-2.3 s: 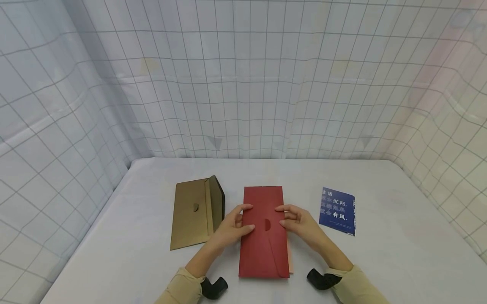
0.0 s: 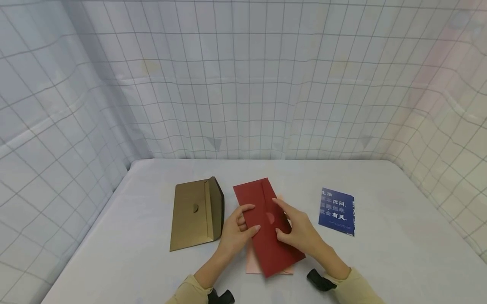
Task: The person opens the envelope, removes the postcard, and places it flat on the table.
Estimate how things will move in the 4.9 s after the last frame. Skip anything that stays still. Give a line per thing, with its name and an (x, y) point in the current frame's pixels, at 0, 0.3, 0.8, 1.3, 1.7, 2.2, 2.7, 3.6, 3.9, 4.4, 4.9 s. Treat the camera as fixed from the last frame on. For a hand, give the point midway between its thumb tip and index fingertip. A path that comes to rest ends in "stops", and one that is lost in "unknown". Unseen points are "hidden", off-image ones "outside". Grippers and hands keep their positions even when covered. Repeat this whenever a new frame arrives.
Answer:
red envelope: (268, 225) (268, 225) (267, 219) (268, 217) (268, 218) (270, 219) (270, 218) (275, 224) (278, 229) stops
right hand: (266, 214) (268, 213) (280, 200) (284, 199) (284, 203) (282, 205) (278, 206) (272, 208) (270, 211) stops

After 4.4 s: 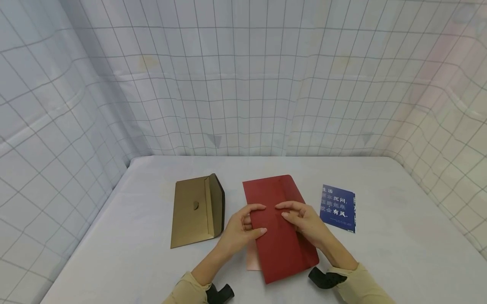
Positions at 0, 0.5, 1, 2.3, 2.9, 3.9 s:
red envelope: (279, 227) (280, 227) (278, 228) (272, 224) (264, 220) (259, 219)
white postcard with gold lettering: hidden (293, 226) (292, 227) (290, 224) (289, 220) (288, 217)
left hand: (259, 219) (259, 219) (257, 219) (248, 215) (242, 210) (237, 206)
right hand: (270, 211) (271, 211) (270, 212) (275, 208) (282, 204) (286, 201)

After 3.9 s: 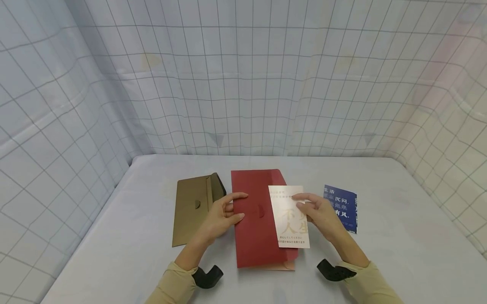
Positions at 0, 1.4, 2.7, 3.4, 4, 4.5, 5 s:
red envelope: (260, 219) (256, 216) (249, 210) (245, 207) (239, 203) (234, 202) (229, 199)
white postcard with gold lettering: (289, 217) (292, 213) (295, 209) (296, 208) (298, 207) (300, 207) (304, 204)
left hand: (238, 206) (233, 203) (226, 199) (220, 195) (214, 192) (210, 191) (204, 188)
right hand: (287, 201) (292, 199) (296, 195) (299, 194) (299, 194) (301, 193) (305, 191)

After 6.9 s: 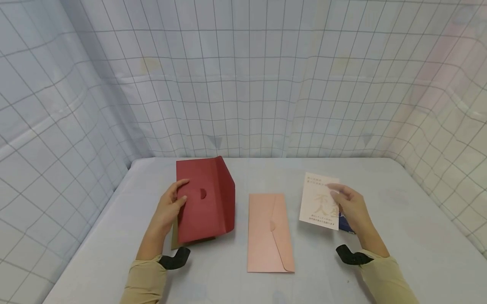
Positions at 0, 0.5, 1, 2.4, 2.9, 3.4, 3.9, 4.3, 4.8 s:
red envelope: (205, 199) (200, 200) (193, 200) (186, 201) (192, 207) (195, 209) stops
white postcard with gold lettering: (320, 201) (324, 201) (329, 200) (339, 201) (339, 205) (339, 209) (338, 209) stops
left hand: (179, 187) (175, 188) (168, 188) (160, 191) (168, 196) (173, 200) (177, 201) stops
right hand: (321, 189) (326, 189) (329, 189) (339, 190) (340, 194) (340, 197) (341, 197) (342, 196) (349, 196)

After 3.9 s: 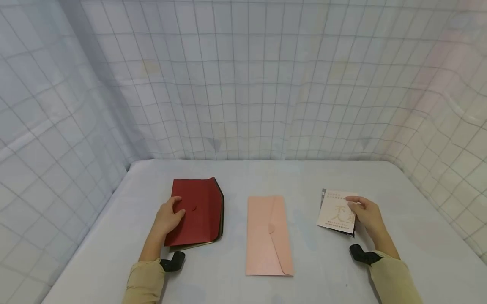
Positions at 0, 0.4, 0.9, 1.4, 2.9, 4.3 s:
left hand: (175, 204) (175, 204) (176, 203) (178, 196) (230, 212) (238, 218)
right hand: (340, 200) (341, 199) (347, 199) (347, 195) (304, 201) (286, 212)

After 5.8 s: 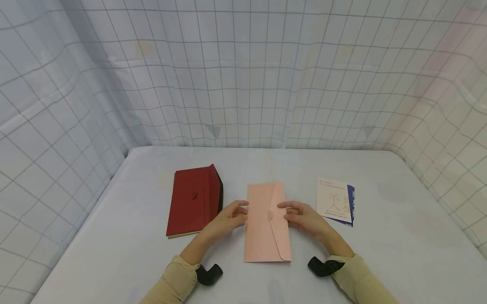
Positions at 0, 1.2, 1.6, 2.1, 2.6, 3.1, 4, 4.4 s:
pink envelope: (267, 221) (266, 217) (266, 213) (268, 212) (268, 212) (268, 209) stops
left hand: (240, 211) (249, 209) (249, 208) (253, 210) (253, 210) (252, 209) (247, 206) (247, 206)
right hand: (272, 212) (270, 207) (269, 205) (266, 204) (269, 202) (274, 198) (288, 184) (290, 187)

